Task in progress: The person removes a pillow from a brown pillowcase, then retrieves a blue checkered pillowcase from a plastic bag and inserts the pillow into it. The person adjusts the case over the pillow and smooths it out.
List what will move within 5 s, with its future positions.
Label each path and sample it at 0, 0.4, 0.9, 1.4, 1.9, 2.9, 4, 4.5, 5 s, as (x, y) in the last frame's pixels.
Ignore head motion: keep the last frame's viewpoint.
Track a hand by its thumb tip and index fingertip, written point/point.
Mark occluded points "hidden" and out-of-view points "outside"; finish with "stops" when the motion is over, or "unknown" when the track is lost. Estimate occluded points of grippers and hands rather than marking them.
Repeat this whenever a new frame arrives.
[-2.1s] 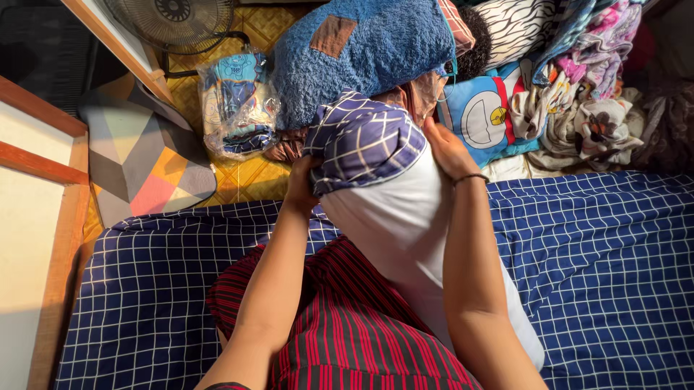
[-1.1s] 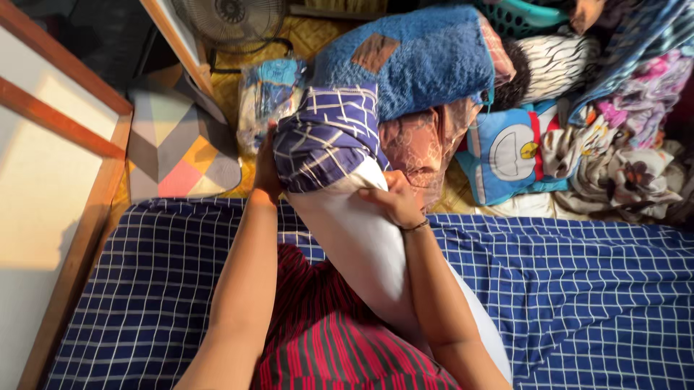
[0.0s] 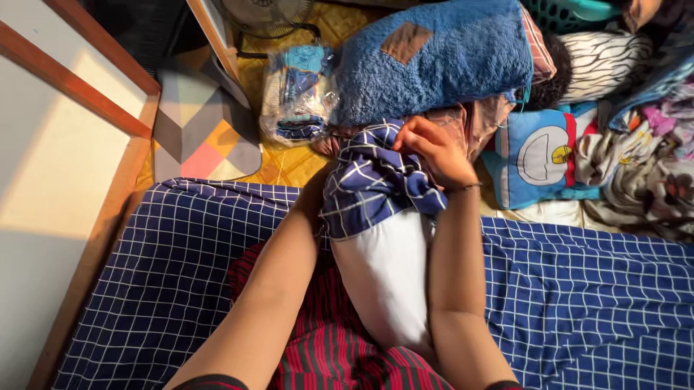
white bolster pillow: (388, 276) (396, 286) (401, 284) (405, 287) (403, 244) (407, 241) (447, 261) (467, 283) (472, 267)
blue checkered pillowcase: (374, 182) (383, 200) (380, 193) (398, 178) (407, 156) (386, 90) (456, 110) (443, 139) (409, 139)
left hand: (362, 125)/(366, 125) (382, 167)/(379, 161) (373, 146)/(369, 162) (372, 164)/(395, 175) (370, 144)/(383, 148) (377, 122)/(372, 106) (409, 108)/(413, 103) (394, 179)/(397, 168) (393, 180)/(388, 182)
right hand: (410, 137)/(406, 142) (406, 176)/(407, 158) (381, 224)/(402, 215) (391, 217)/(416, 208) (430, 142)/(436, 161) (379, 153)/(396, 163) (468, 155)/(491, 147) (493, 155)/(502, 151) (393, 183)/(436, 166)

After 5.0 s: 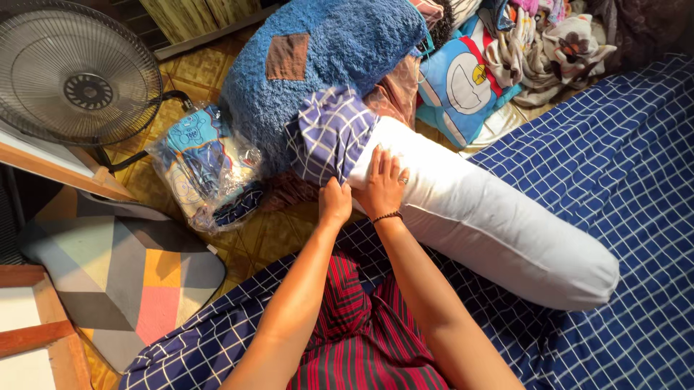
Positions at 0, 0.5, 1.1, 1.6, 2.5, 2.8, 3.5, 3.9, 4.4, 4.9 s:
white bolster pillow: (472, 217) (458, 215) (468, 202) (468, 201) (438, 225) (443, 236) (447, 254) (451, 253) (452, 239) (439, 240)
blue checkered pillowcase: (332, 135) (320, 141) (365, 106) (370, 111) (283, 163) (300, 165) (373, 113) (368, 123) (351, 112) (269, 136)
left hand: (345, 183)/(340, 187) (353, 159)/(349, 152) (341, 157)/(337, 148) (364, 190)/(354, 176) (320, 162)/(308, 142) (316, 162)/(270, 153) (312, 124)/(317, 134) (348, 152)/(345, 117) (300, 141)/(306, 144) (338, 172)/(330, 169)
right hand: (351, 189)/(380, 149) (362, 166)/(367, 170) (407, 123)/(417, 131) (432, 117)/(430, 110) (346, 173)/(371, 156) (346, 183)/(368, 187) (350, 193)/(361, 192) (380, 169)/(390, 153) (353, 108)/(349, 95) (367, 163)/(373, 150)

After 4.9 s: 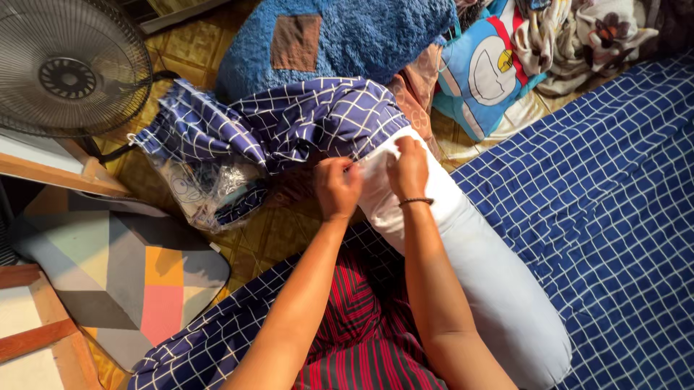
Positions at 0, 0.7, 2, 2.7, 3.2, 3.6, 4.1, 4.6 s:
white bolster pillow: (461, 244) (467, 248) (456, 241) (466, 242) (461, 203) (467, 208) (475, 214) (472, 221)
blue checkered pillowcase: (282, 125) (291, 122) (276, 126) (289, 131) (302, 92) (306, 96) (299, 96) (310, 98)
left hand: (355, 165)/(347, 162) (367, 158)/(361, 159) (375, 170)/(344, 157) (359, 175)/(347, 167) (372, 125)/(362, 113) (389, 106)/(382, 104) (375, 126)/(366, 118) (421, 125)/(413, 128)
right hand: (386, 154)/(393, 141) (375, 170)/(388, 159) (383, 131)/(389, 142) (420, 130)/(424, 152) (400, 120)/(405, 140) (396, 130)/(402, 148) (383, 139)/(409, 91) (417, 118)/(422, 112)

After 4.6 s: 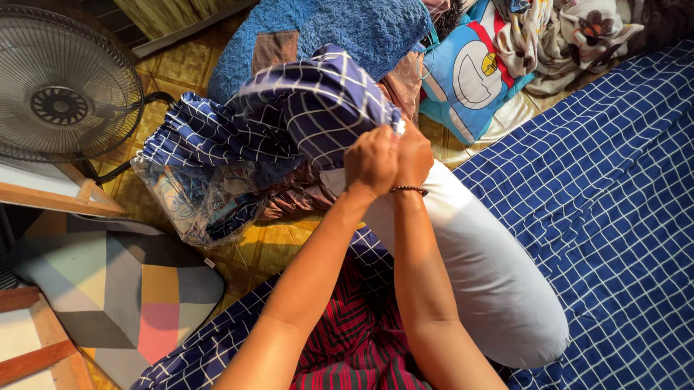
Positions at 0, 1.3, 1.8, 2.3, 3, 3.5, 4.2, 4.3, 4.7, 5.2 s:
white bolster pillow: (455, 227) (458, 222) (456, 223) (454, 226) (434, 242) (383, 251) (378, 272) (371, 268) (373, 276) (374, 281)
blue checkered pillowcase: (287, 114) (294, 118) (295, 119) (295, 120) (303, 96) (280, 120) (287, 121) (283, 120) (291, 124) (293, 127)
left hand: (396, 135)/(390, 138) (334, 167)/(327, 161) (352, 161)/(341, 152) (344, 159)/(307, 162) (359, 116)/(358, 121) (337, 147)/(324, 144) (334, 152)/(333, 147) (338, 157)/(337, 150) (337, 162)/(332, 155) (365, 191)/(358, 193)
right hand: (396, 126)/(402, 120) (371, 152)/(390, 132) (380, 194)/(420, 150) (389, 172)/(400, 170) (418, 121)/(430, 113) (409, 175)/(400, 173) (337, 174)/(365, 158) (342, 162)/(363, 158) (360, 160)/(372, 155) (373, 151)/(382, 149)

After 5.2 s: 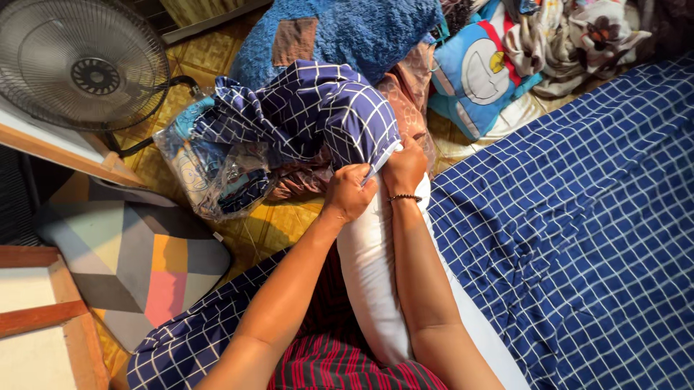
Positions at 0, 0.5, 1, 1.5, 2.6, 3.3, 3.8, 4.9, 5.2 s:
white bolster pillow: (377, 265) (383, 257) (381, 258) (380, 259) (422, 244) (385, 251) (382, 256) (386, 268) (382, 266)
blue checkered pillowcase: (309, 110) (302, 110) (309, 107) (311, 115) (317, 106) (307, 108) (301, 110) (323, 113) (321, 113)
left hand: (374, 175)/(367, 177) (378, 145)/(368, 137) (384, 174)/(385, 163) (356, 152)/(328, 152) (341, 139)/(350, 142) (338, 120)/(329, 110) (351, 123)/(348, 124) (403, 166)/(397, 168) (395, 168)/(388, 170)
right hand: (384, 139)/(393, 139) (383, 159)/(381, 155) (400, 160)/(398, 152) (402, 168)/(402, 164) (416, 160)/(414, 170) (381, 144)/(386, 156) (390, 143)/(393, 133) (412, 141)/(410, 124) (409, 143)/(406, 134)

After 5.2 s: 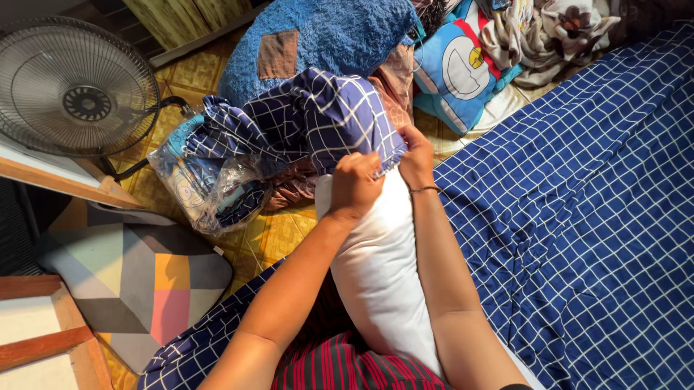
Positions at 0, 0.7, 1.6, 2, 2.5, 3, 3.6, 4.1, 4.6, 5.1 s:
white bolster pillow: (380, 265) (388, 266) (382, 265) (381, 265) (382, 265) (382, 268) (394, 257) (392, 265) (390, 259) (392, 257)
blue checkered pillowcase: (306, 121) (304, 127) (315, 116) (318, 118) (323, 122) (328, 122) (329, 120) (325, 128) (331, 125) (334, 121)
left hand: (382, 167)/(375, 170) (361, 183)/(354, 192) (347, 150)/(342, 142) (371, 165)/(360, 162) (330, 150)/(330, 142) (340, 150)/(334, 144) (357, 162)/(355, 162) (351, 155)/(340, 153) (343, 184)/(337, 171) (381, 181)/(379, 168)
right hand: (394, 143)/(391, 134) (397, 158)/(387, 131) (386, 155)/(383, 136) (386, 152)/(376, 116) (386, 159)/(386, 133) (381, 172)/(378, 150) (406, 146)/(409, 127) (388, 154)/(381, 150) (389, 184)/(389, 174) (389, 172)/(391, 155)

